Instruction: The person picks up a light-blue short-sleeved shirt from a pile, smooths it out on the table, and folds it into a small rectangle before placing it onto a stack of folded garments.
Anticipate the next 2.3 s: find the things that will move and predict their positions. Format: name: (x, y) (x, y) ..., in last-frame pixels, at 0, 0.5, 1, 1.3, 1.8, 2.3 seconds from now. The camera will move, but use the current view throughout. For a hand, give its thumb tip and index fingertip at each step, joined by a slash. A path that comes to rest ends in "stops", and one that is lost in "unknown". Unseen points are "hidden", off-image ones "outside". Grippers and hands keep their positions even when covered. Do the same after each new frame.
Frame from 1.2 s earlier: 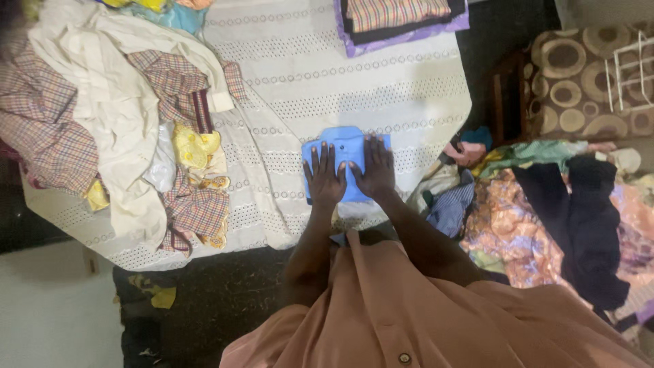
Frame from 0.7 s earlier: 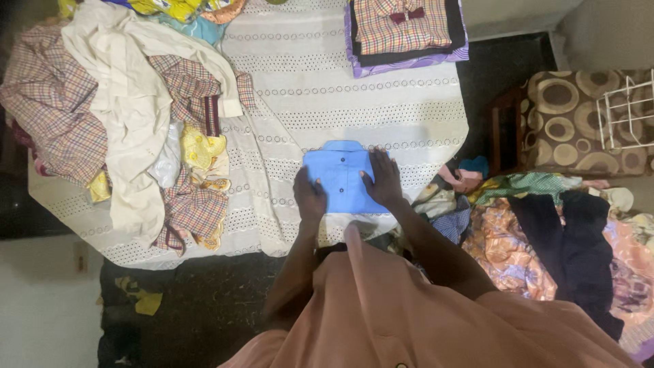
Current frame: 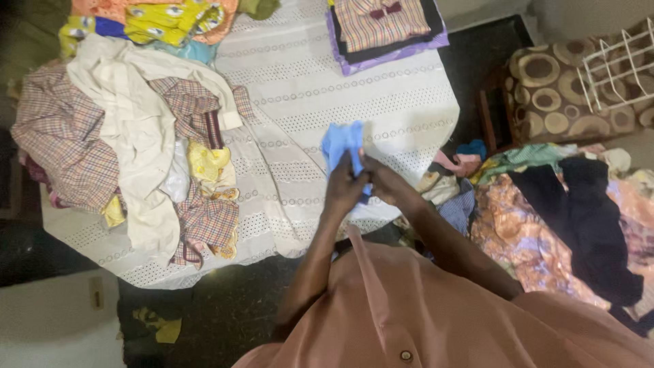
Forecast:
light-blue folded shirt: (345, 155) (386, 153) (387, 124) (400, 105) (387, 41) (378, 39)
left hand: (364, 173)/(357, 154) (349, 159)/(353, 149) (320, 122)/(350, 119) (358, 104)/(365, 102) (356, 44)/(353, 42) (362, 38)/(348, 21)
right hand: (364, 155)/(352, 162) (408, 143)/(392, 144) (429, 103)/(408, 112) (440, 93)/(428, 94) (424, 36)/(422, 25) (392, 30)/(397, 4)

